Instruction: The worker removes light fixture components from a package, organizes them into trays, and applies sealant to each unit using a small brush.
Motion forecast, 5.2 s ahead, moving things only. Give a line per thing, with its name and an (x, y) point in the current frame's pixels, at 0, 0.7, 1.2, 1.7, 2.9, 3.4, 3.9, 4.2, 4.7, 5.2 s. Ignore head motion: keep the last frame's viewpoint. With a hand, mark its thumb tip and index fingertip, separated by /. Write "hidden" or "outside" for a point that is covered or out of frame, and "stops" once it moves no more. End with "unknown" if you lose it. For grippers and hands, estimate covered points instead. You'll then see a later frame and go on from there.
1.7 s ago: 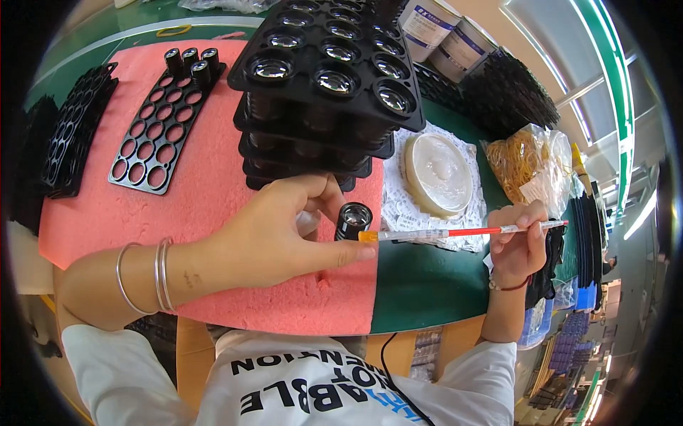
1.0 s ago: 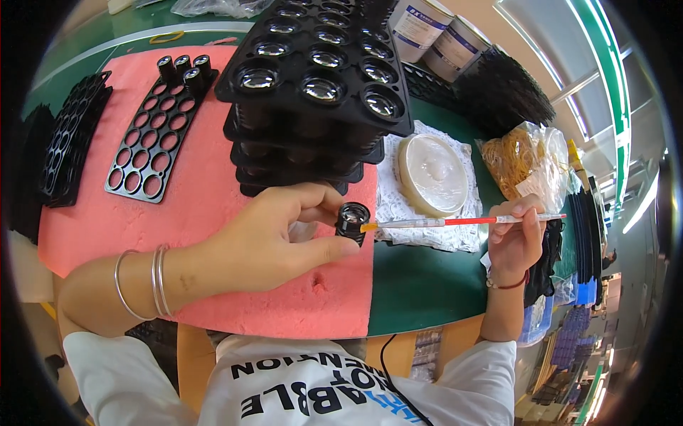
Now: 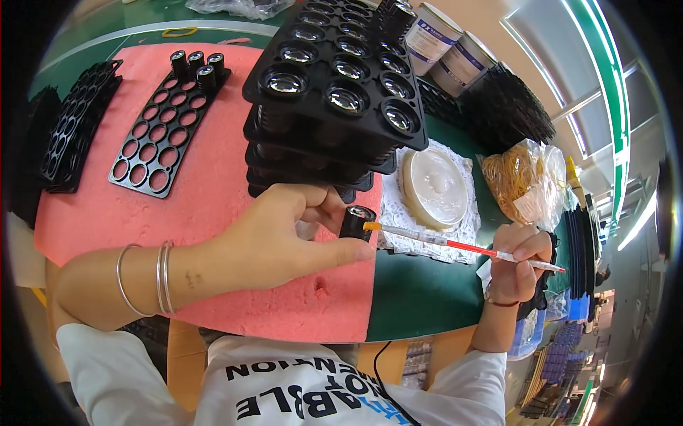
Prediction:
small red and clear brush: (465, 247) (478, 238) (497, 230) (495, 226) (523, 202) (516, 243) (508, 226) (494, 211) (472, 250) (460, 253)
black cylindrical lens unit: (357, 224) (371, 242) (141, 45) (181, 77) hidden hidden hidden hidden (184, 77) (184, 77)
black cylindrical lens unit: (398, 21) (398, 21) (398, 21) (398, 21) outside (334, 274) (344, 267) (345, 243) (349, 235) (349, 235)
left hand: (363, 256)/(342, 235) (359, 272)/(370, 245) (150, 78)/(170, 46) (184, 85)/(178, 78) (412, 8)/outside (303, 283)/(339, 254) (319, 282)/(344, 250) (345, 274)/(330, 250) (359, 269)/(323, 251) (359, 267)/(325, 254)
right hand: (527, 265)/(518, 255) (538, 244)/(529, 241) (546, 228)/(538, 230) (543, 227)/(533, 227) (549, 220)/(527, 210) (532, 252)/(514, 245) (547, 217)/(516, 228) (555, 203)/(539, 214) (538, 264)/(527, 255) (520, 267)/(514, 257)

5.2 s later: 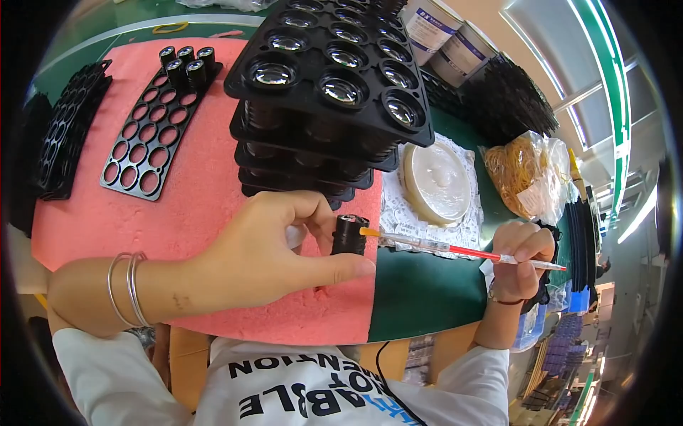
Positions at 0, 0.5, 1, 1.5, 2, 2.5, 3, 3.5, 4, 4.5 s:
small red and clear brush: (465, 250) (465, 241) (472, 237) (464, 243) (480, 234) (484, 240) (480, 243) (481, 243) (487, 243) (495, 228)
black cylindrical lens unit: (350, 235) (353, 230) (356, 226) (351, 226) (351, 266) (127, 48) (158, 72) stops
left hand: (361, 269)/(325, 255) (356, 262)/(335, 242) (352, 255)/(349, 232) (350, 258)/(338, 235) (328, 295)/(339, 264) (131, 64)/(126, 61) (161, 83)/(150, 79) (164, 80)/(149, 78) (152, 75)/(138, 65) (389, 9)/outside
right hand: (527, 267)/(520, 256) (521, 253)/(514, 246) (525, 248)/(519, 243) (523, 253)/(518, 247) (538, 244)/(529, 238) (536, 244)/(530, 240) (533, 246)/(525, 242) (532, 245)/(524, 242) (533, 247)/(524, 244) (529, 224)/(517, 223)

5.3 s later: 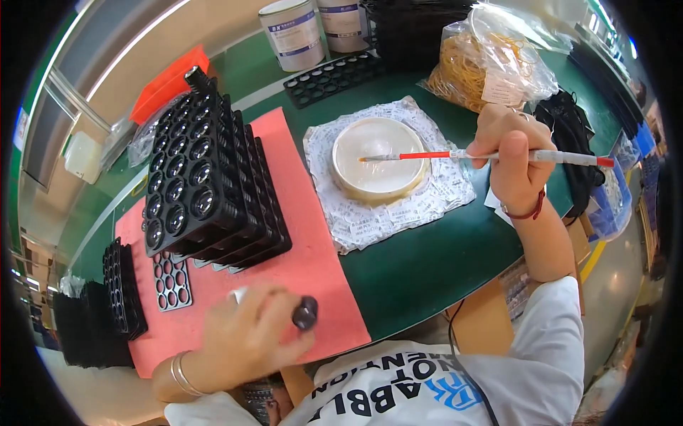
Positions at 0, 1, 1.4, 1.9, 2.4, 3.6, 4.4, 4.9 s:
small red and clear brush: (480, 155) (446, 170) (422, 218) (407, 208) (407, 205) (437, 167) (454, 135) (453, 151)
black cylindrical lens unit: (305, 313) (299, 258) (295, 255) (295, 251) (298, 253) (157, 241) (161, 235) (165, 232)
left hand: (303, 325)/(291, 307) (301, 277)/(301, 263) (298, 273)/(296, 260) (295, 269)/(297, 255) (289, 270)/(300, 247) (160, 254)/(152, 246) (165, 235)/(151, 238) (170, 235)/(156, 241)
right hand: (506, 128)/(478, 151) (538, 93)/(512, 135) (533, 158)/(493, 177) (502, 156)/(471, 179) (494, 157)/(472, 175) (494, 112)/(476, 140) (509, 89)/(496, 111) (504, 101)/(492, 126)

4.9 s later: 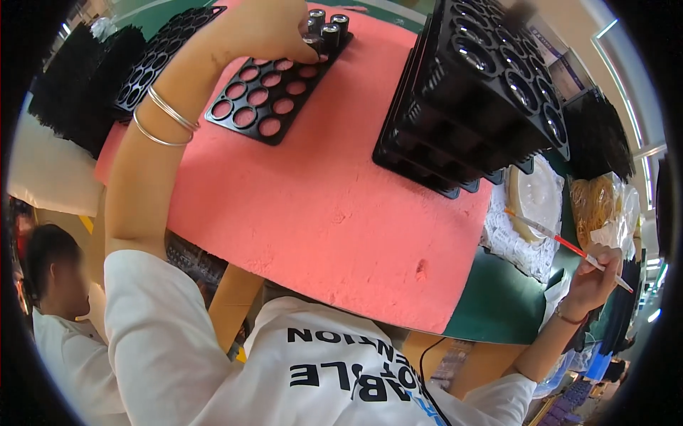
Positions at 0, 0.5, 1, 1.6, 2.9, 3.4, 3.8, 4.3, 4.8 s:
small red and clear brush: (572, 248) (572, 247) (571, 247) (581, 238) (586, 243) (553, 276) (549, 266) (560, 261) (567, 258)
black cylindrical lens unit: (520, 15) (520, 15) (520, 15) (511, 3) (461, 242) (470, 227) (469, 222) (471, 250) (274, 3)
left hand: (313, 54)/(287, 43) (318, 55)/(298, 45) outside (510, 12)/outside (452, 266)/(453, 238) (466, 258)/(448, 233) (461, 251)/(449, 228) (449, 280)/(461, 249) (269, 28)/(261, 15)
right hand: (617, 260)/(602, 262) (617, 259)/(600, 260) (616, 256)/(597, 258) (622, 247)/(603, 247) (634, 261)/(612, 266) (620, 299)/(595, 292) (612, 295)/(588, 287) (616, 282)/(594, 280) (618, 275)/(598, 274)

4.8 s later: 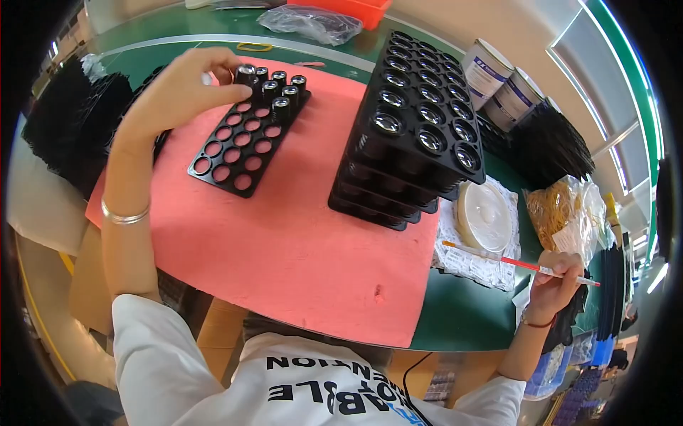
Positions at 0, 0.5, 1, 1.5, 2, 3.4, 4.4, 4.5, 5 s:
small red and clear brush: (523, 264) (522, 268) (522, 266) (524, 259) (536, 261) (559, 248) (522, 256) (520, 251) (552, 268)
black cylindrical lens unit: (245, 78) (266, 101) stops
black cylindrical lens unit: hidden hidden hidden hidden hidden hidden (361, 136) (360, 135) (365, 287)
black plastic tray with round holes: (428, 99) (428, 99) (428, 99) (428, 99) (396, 91) (491, 132) (479, 132) stops
left hand: (242, 95)/(235, 82) (264, 114)/(250, 105) (208, 66)/(186, 61) (339, 38)/(312, 27) (467, 106)/(387, 62) (500, 137)/(505, 110) (326, 154)/(319, 119) (349, 159)/(341, 119) (352, 284)/(370, 256)
right hand: (579, 266)/(559, 271) (579, 268)/(557, 273) (578, 267)/(555, 272) (574, 256)/(552, 263) (565, 249)/(546, 257) (571, 244)/(548, 256) (572, 235)/(557, 249) (577, 236)/(560, 250) (590, 298)/(565, 283)

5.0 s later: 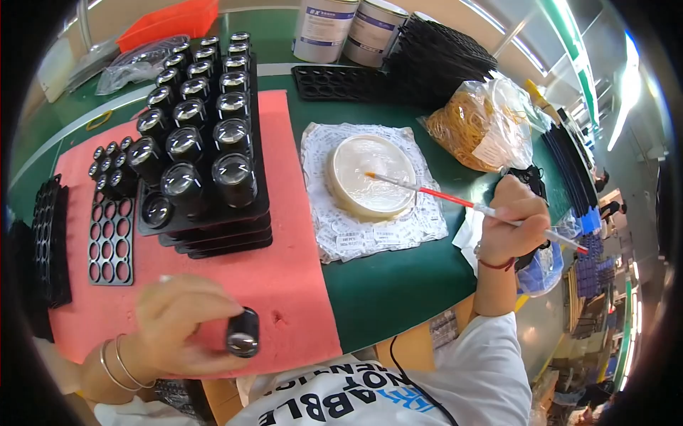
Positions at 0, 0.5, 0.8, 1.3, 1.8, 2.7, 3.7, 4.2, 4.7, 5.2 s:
small red and clear brush: (475, 207) (447, 206) (452, 172) (437, 165) (444, 173) (402, 257) (391, 240) (412, 240) (420, 239) (440, 201)
black cylindrical lens unit: (243, 332) (253, 296) (247, 281) (244, 272) (248, 286) (261, 272) (261, 280) (79, 191) (99, 182) (92, 179)
left hand: (239, 329)/(225, 306) (249, 318)/(241, 284) (255, 307)/(242, 281) (244, 295)/(249, 266) (253, 313)/(248, 285) (261, 307)/(249, 287) (257, 311)/(261, 283) (89, 211)/(78, 199) (101, 192)/(94, 192) (85, 185)/(73, 178)
right hand: (545, 227)/(502, 216) (499, 200)/(471, 213) (526, 150)/(500, 172) (496, 147)/(481, 164) (485, 160)/(462, 175) (490, 254)/(464, 248) (469, 242)/(450, 238) (486, 212)/(465, 224) (499, 209)/(476, 223) (519, 179)/(495, 196)

